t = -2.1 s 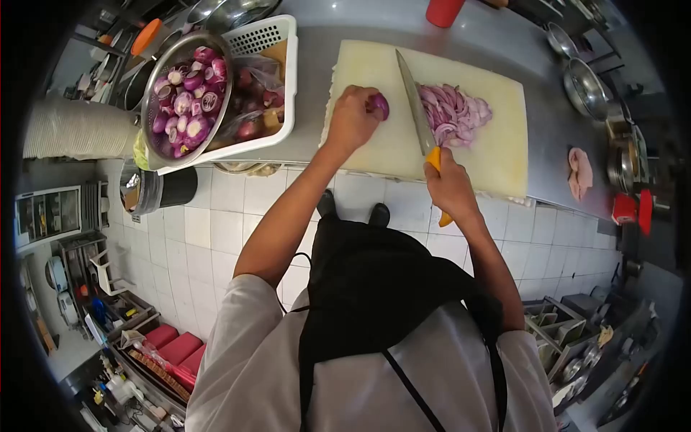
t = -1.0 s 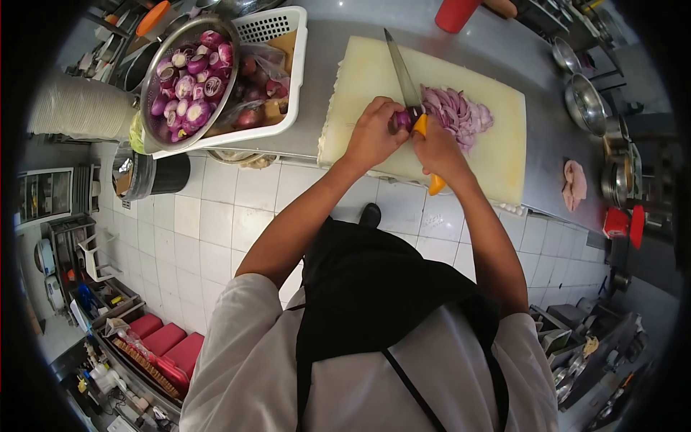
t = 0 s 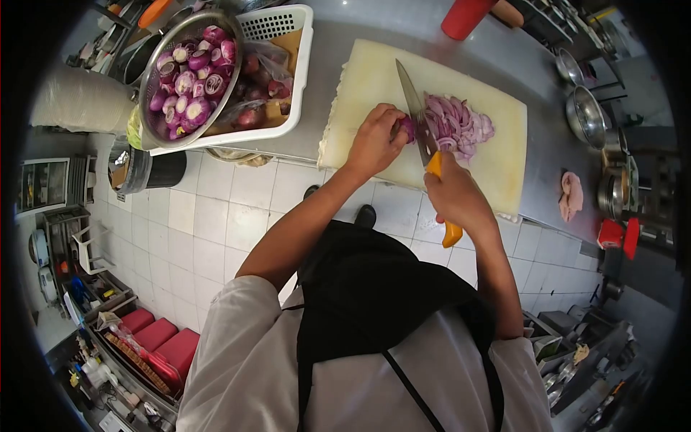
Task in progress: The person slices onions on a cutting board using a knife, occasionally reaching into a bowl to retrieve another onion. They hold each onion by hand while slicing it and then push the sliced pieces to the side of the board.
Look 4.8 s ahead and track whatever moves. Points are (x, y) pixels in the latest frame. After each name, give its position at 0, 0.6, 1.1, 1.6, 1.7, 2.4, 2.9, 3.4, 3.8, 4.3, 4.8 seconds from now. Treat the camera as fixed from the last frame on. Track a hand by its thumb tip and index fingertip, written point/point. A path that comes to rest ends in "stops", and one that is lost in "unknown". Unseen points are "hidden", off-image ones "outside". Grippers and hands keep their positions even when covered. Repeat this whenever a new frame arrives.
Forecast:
chef's knife with yellow handle: (425, 138) (421, 119) (412, 119) (421, 136) (419, 135) (413, 119) (424, 123) (423, 128) (422, 139) (412, 119) (435, 117)
left hand: (401, 128)/(402, 117) (402, 128)/(401, 116) (402, 128)/(401, 117) (401, 125)/(401, 116) (402, 128)/(401, 118) (404, 127)/(405, 113) (404, 130)/(405, 116) (400, 127)/(400, 115) (402, 125)/(401, 115) (403, 127)/(402, 115) (407, 126)/(415, 122)
right hand: (428, 174)/(439, 171) (425, 154)/(431, 152) (412, 157)/(421, 153) (425, 172)/(434, 166) (422, 170)/(431, 167) (412, 157)/(421, 151) (422, 158)/(430, 154) (426, 160)/(434, 154) (425, 171)/(433, 168) (411, 154)/(419, 149) (436, 148)/(445, 145)

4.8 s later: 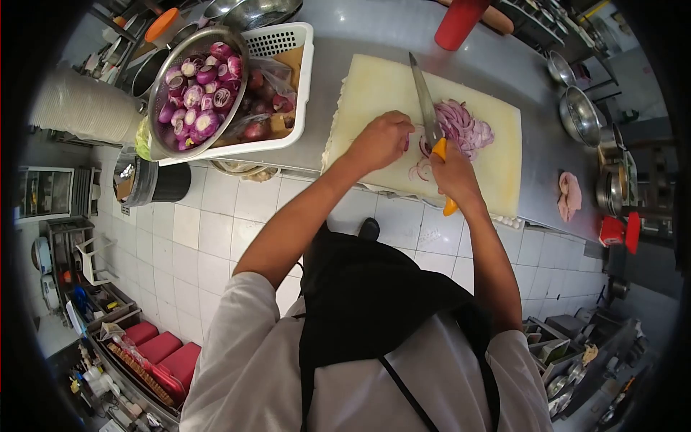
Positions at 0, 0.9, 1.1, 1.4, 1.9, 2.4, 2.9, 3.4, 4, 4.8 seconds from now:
chef's knife with yellow handle: (432, 125) (417, 148) (409, 130) (417, 135) (412, 124) (413, 141) (419, 143) (409, 124) (409, 138) (407, 124)
right hand: (434, 155)/(442, 153) (417, 179)/(424, 176) (407, 160)/(415, 157) (420, 164)/(428, 162) (412, 156)/(417, 153) (412, 171)/(421, 169) (421, 172)/(430, 171) (409, 155)/(418, 150) (411, 169)/(419, 165) (406, 159)/(415, 152)

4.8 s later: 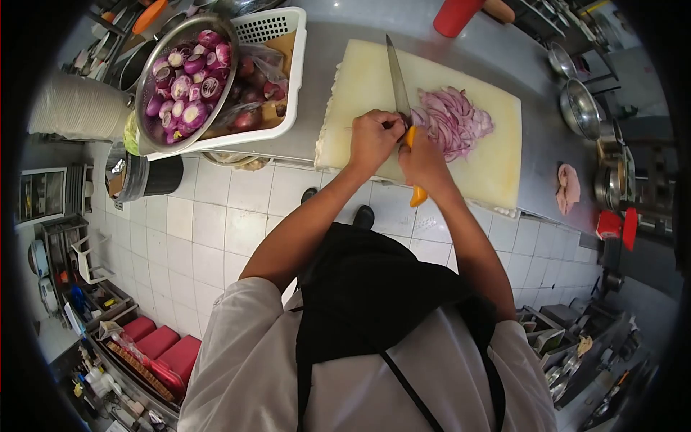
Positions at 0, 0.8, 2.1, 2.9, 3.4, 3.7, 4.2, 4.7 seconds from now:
chef's knife with yellow handle: (405, 111) (416, 132) (403, 123) (399, 138) (432, 134) (431, 133) (432, 135) (417, 134)
peeled red onion: hidden hidden hidden hidden hidden (177, 113) (395, 133) (397, 130)
left hand: (398, 120)/(398, 119) (398, 122)/(399, 124) (398, 121)/(396, 121) (376, 139)/(373, 128) (210, 117)/(184, 98) (198, 119)/(182, 102) (398, 138)/(393, 118) (393, 129)/(390, 118)
right hand: (404, 148)/(413, 141) (419, 164)/(426, 158) (403, 159)/(412, 155) (404, 171)/(410, 163) (434, 166)/(439, 162) (434, 166)/(439, 161) (432, 165)/(442, 159) (426, 173)/(434, 163)

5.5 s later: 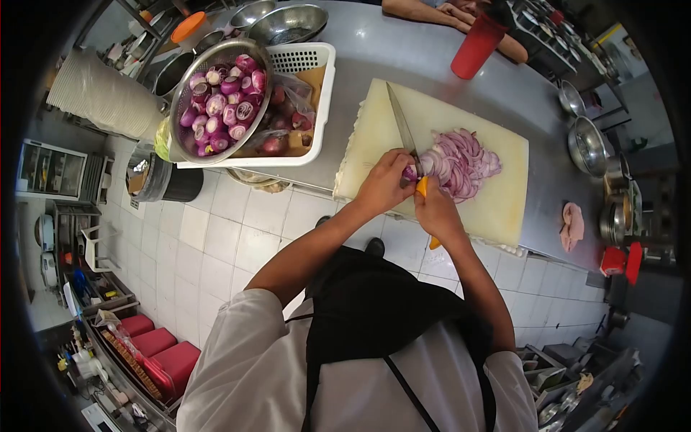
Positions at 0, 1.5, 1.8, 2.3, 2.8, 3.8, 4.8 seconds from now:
chef's knife with yellow handle: (413, 160) (433, 180) (434, 175) (426, 163) stops
left hand: (412, 182)/(412, 158) (411, 179)/(415, 164) (417, 176)/(419, 167) (416, 174)/(417, 167) (414, 171)/(416, 166) (412, 170)/(414, 165) (412, 175)/(422, 171)
right hand: (417, 193)/(427, 187) (429, 212)/(437, 209) (433, 204)/(441, 202) (424, 194)/(432, 193) (431, 190)/(439, 187) (424, 197)/(434, 191) (426, 196)/(434, 195)

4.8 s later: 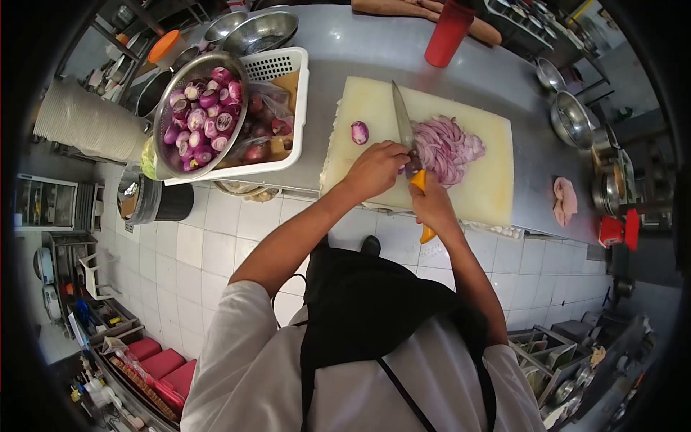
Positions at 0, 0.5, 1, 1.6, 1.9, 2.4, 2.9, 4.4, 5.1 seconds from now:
chef's knife with yellow handle: (411, 154) (413, 162) (413, 154) (404, 153) (410, 158) (406, 151) (403, 152) (403, 165) (408, 158)
small peeled red onion half: (360, 133) (360, 133) (360, 133) (360, 133) (360, 133) (360, 133) (360, 133) (360, 129) (392, 159)
left hand: (395, 167)/(405, 161) (397, 161)/(400, 160) (398, 161)/(397, 161) (396, 162)/(397, 161) (397, 163)/(397, 162) (397, 159)/(398, 159) (397, 163)/(398, 162) (363, 130)/(363, 119) (394, 163)/(393, 153)

